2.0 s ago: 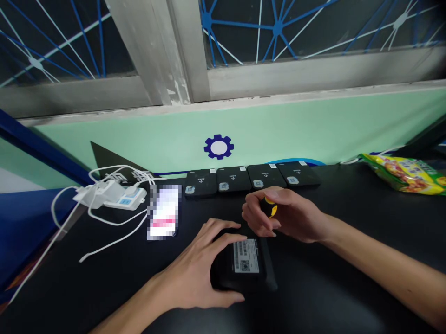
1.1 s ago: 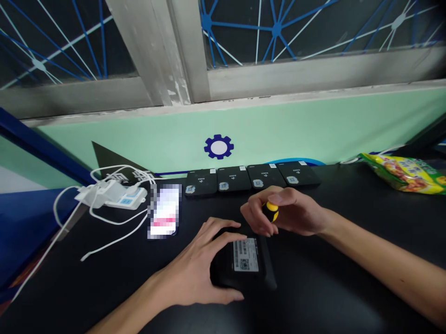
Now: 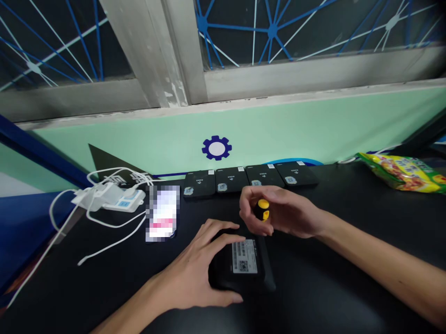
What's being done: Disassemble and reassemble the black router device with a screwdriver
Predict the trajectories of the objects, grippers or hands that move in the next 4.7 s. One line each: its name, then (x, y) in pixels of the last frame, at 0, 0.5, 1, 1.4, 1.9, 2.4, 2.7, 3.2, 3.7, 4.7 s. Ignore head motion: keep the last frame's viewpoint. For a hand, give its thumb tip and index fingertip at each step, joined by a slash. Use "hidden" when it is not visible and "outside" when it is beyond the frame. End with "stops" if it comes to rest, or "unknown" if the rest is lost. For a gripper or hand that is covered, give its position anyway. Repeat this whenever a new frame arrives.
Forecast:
yellow and black screwdriver: (262, 211) (262, 211) (265, 208) (263, 212) (265, 207) (267, 210) (264, 210) (265, 210) (266, 211) (267, 218)
right hand: (261, 196)/(255, 219) (262, 204)/(250, 220) (263, 207)/(260, 209) (263, 211)/(260, 217) (265, 196)/(258, 225) (264, 200)/(260, 211) (264, 206)/(261, 217) (261, 198)/(261, 223) (263, 217)/(264, 211) (266, 240)/(265, 214)

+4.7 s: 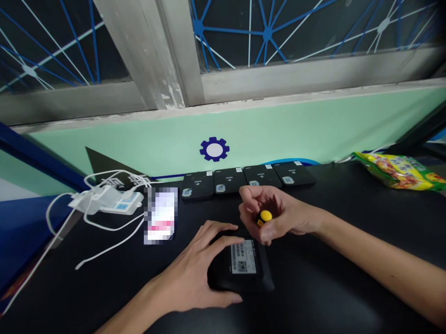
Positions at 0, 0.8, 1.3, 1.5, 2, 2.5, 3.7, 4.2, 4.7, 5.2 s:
yellow and black screwdriver: (264, 219) (264, 210) (264, 209) (265, 211) (265, 214) (268, 216) (263, 210) (264, 216) (264, 213) (265, 212)
left hand: (235, 302)/(246, 243) (234, 299)/(246, 243) (234, 301)/(244, 243) (234, 300)/(245, 243) (234, 302)/(245, 243) (234, 301)/(246, 243) (237, 283)/(237, 226) (229, 251)/(232, 230) (229, 250)/(232, 238) (228, 250)/(228, 242)
right hand: (263, 241)/(262, 215) (260, 217)/(262, 212) (258, 196)/(262, 224) (260, 203)/(265, 229) (263, 222)/(266, 220) (259, 213)/(268, 226) (260, 196)/(259, 219) (265, 221)/(262, 212) (264, 210)/(261, 225) (260, 197)/(255, 224)

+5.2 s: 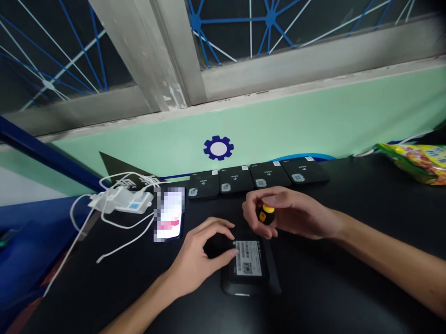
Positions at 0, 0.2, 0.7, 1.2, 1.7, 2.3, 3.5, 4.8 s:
left hand: (232, 249)/(232, 241) (232, 249)/(233, 237) (232, 248)/(234, 238) (231, 246)/(233, 237) (233, 246)/(234, 238) (233, 245)/(234, 237) (231, 244)/(233, 238) (233, 247)/(232, 226)
right hand: (260, 198)/(255, 227) (261, 206)/(261, 225) (258, 201)/(259, 231) (259, 218)/(259, 214) (258, 212)/(258, 220) (259, 206)/(261, 215) (257, 212)/(255, 234) (257, 212)/(261, 224)

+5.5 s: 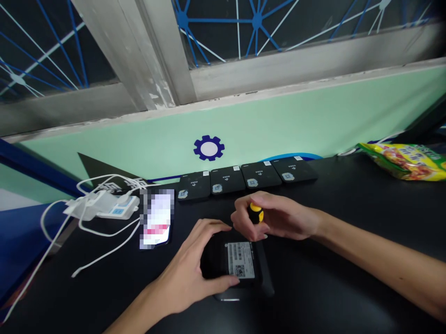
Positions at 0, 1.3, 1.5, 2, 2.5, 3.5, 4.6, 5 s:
yellow and black screwdriver: (256, 213) (261, 213) (264, 218) (267, 229) (269, 202) (270, 221) (267, 219) (266, 214)
left hand: (232, 277)/(232, 232) (239, 308)/(236, 233) (236, 305)/(235, 231) (221, 241)/(220, 217) (233, 291)/(233, 220) (228, 294)/(233, 223) (230, 303)/(236, 233) (230, 302)/(236, 231)
right hand: (248, 196)/(256, 239) (252, 198)/(262, 233) (260, 212)/(264, 229) (255, 228)/(263, 234) (260, 193)/(281, 226) (262, 216)/(273, 236) (266, 233)/(264, 221) (256, 196)/(260, 235)

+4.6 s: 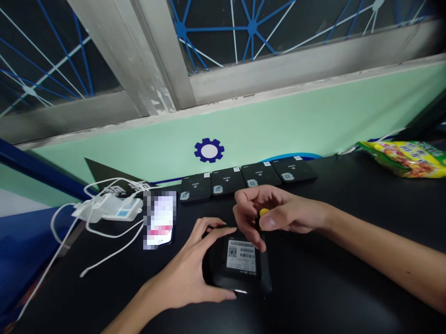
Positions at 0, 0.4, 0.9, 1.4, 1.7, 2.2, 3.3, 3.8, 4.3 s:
yellow and black screwdriver: (263, 218) (262, 213) (263, 215) (261, 209) (260, 218) (262, 208) (261, 216) (262, 212) (264, 218)
right hand: (261, 231)/(261, 220) (253, 195)/(257, 233) (263, 229)/(261, 217) (253, 193)/(265, 230) (259, 218)/(256, 220) (253, 193)/(260, 227) (261, 219)/(258, 223) (252, 201)/(259, 226) (257, 214)/(260, 224)

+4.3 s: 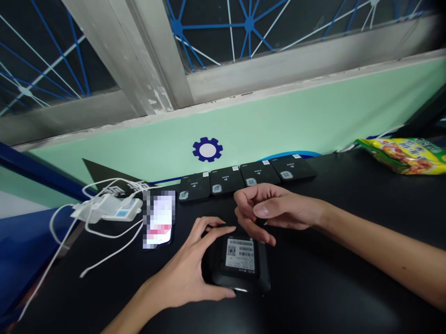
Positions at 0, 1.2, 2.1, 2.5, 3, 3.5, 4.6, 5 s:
yellow and black screwdriver: (261, 217) (260, 218) (256, 209) (257, 211) (254, 209) (258, 212) (259, 212) (260, 208)
right hand: (254, 213)/(258, 223) (249, 202)/(258, 233) (247, 196)/(250, 217) (253, 210)/(256, 211) (248, 199)/(251, 223) (250, 206)/(252, 211) (253, 203)/(259, 229) (257, 219)/(258, 209)

